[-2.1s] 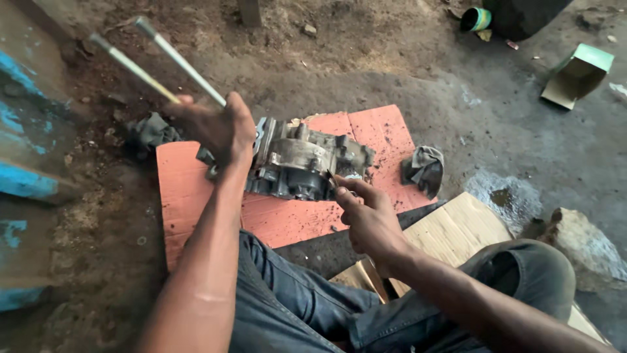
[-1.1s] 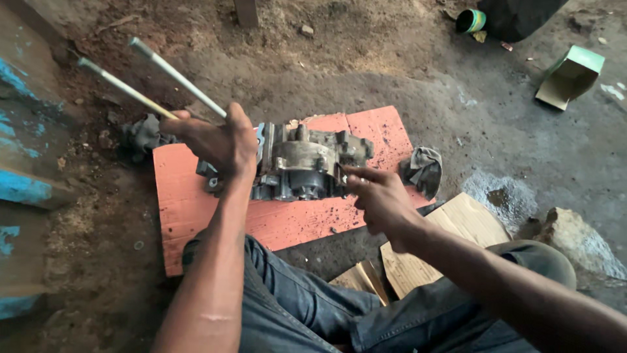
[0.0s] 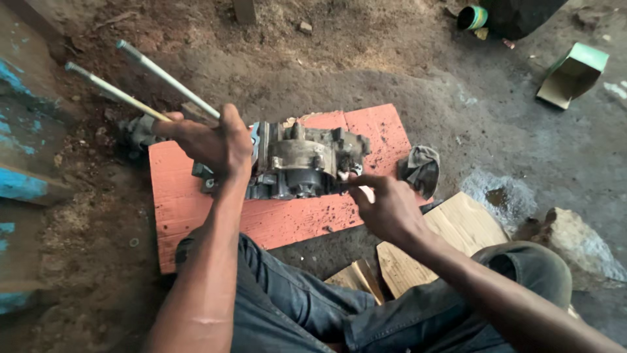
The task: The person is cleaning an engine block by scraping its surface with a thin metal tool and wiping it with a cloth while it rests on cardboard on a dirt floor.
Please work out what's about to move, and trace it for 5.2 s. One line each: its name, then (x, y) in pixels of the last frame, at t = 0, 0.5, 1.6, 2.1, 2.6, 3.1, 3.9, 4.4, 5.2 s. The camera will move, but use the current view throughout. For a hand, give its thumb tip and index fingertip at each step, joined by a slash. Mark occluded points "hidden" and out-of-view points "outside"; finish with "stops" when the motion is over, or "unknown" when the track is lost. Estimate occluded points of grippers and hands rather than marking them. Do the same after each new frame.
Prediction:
thin metal scraper blade: (346, 183) hidden hidden hidden (351, 170) (354, 166) (358, 160) (361, 161) (366, 162)
left hand: (220, 110)/(173, 115) (227, 108)/(182, 114) (226, 115)/(180, 126) (228, 120)/(186, 129) (309, 146)/(268, 106) (307, 130)/(305, 133) (319, 130)/(311, 128) (322, 128)/(311, 123) (325, 133)/(316, 137)
right hand: (352, 190)/(350, 179) (353, 181)/(351, 180) (361, 171)/(355, 164) (357, 173)/(354, 163) (359, 184)/(356, 170) (366, 167)/(361, 158) (367, 167)/(362, 155) (369, 159)/(368, 148) (369, 160)/(366, 153)

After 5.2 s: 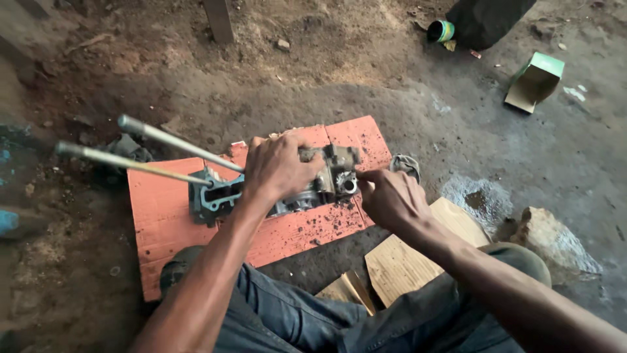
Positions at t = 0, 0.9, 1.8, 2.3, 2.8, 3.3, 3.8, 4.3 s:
thin metal scraper blade: (357, 176) (354, 186) (340, 189) (341, 186) (335, 174) (337, 199) (340, 187) (362, 189)
right hand: (360, 175)/(357, 167) (359, 180)/(355, 172) (342, 198)/(335, 185) (354, 194)/(342, 193) (342, 183)/(336, 186) (340, 196)/(340, 195) (348, 190)/(342, 188) (363, 198)/(364, 191)

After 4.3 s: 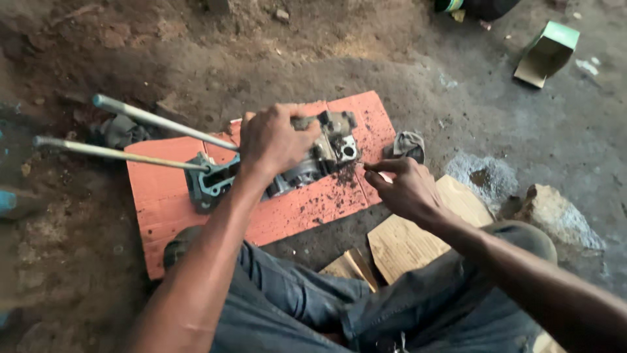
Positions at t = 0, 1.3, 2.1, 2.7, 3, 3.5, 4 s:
thin metal scraper blade: (363, 167) (343, 168) (350, 165) (347, 161) (340, 150) hidden hidden
right hand: (365, 175)/(365, 168) (352, 173)/(350, 176) (359, 169)/(353, 170) (350, 169)/(347, 167) (344, 159)/(342, 162) (341, 153)/(340, 158) (350, 159)/(349, 148)

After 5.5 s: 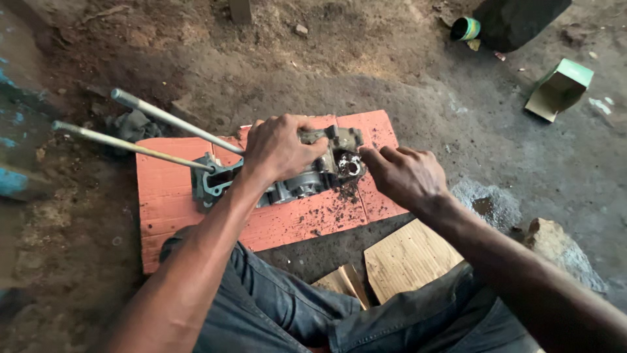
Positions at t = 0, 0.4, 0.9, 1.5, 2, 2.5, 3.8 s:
thin metal scraper blade: (356, 154) (354, 157) (351, 166) (363, 170) (344, 175) (343, 172) (340, 167)
right hand: (371, 165)/(362, 152) (381, 170)/(358, 156) (366, 174)/(353, 167) (363, 180)/(362, 154) (354, 185)/(347, 173) (352, 179)/(344, 168) (353, 177)/(342, 164)

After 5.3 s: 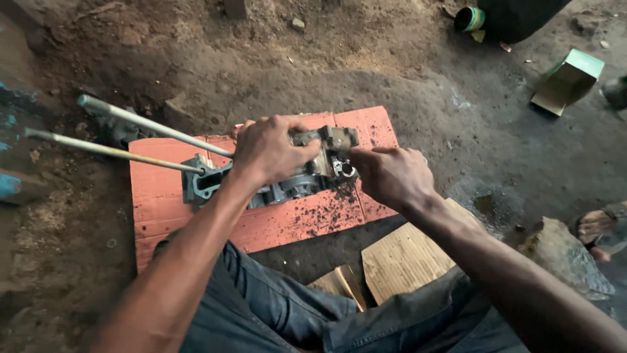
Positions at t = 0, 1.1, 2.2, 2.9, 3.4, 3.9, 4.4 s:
metal engine block with two long studs: (278, 171) (280, 173) (296, 162) (295, 162) (295, 163) (295, 166) (293, 168)
thin metal scraper blade: (346, 155) (336, 151) (344, 144) (341, 145) (338, 149) (339, 143) (365, 142)
left hand: (316, 145)/(306, 134) (321, 146)/(309, 136) (334, 165)/(318, 130) (331, 163)/(314, 128) (332, 162)/(315, 128) (334, 164)/(315, 128) (337, 169)/(315, 131)
right hand: (361, 163)/(344, 153) (348, 158)/(337, 147) (355, 152)/(345, 139) (360, 158)/(348, 145) (349, 157)/(345, 150) (346, 148)/(339, 147) (382, 145)/(369, 137)

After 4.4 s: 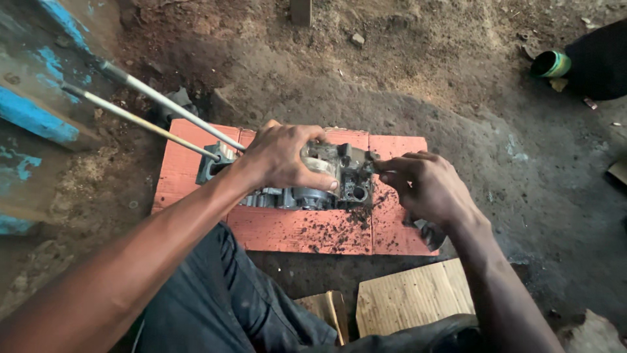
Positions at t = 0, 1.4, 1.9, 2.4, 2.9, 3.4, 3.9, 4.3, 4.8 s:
thin metal scraper blade: (372, 169) (362, 153) (365, 153) (371, 141) (367, 142) (368, 153) (385, 168) (367, 160) (378, 168)
right hand: (388, 177)/(378, 165) (382, 161)/(368, 153) (375, 157)/(367, 149) (383, 154)/(368, 151) (373, 153)/(370, 146) (374, 160)/(373, 149) (384, 170)/(383, 157) (374, 172)/(371, 159) (389, 172)/(384, 162)

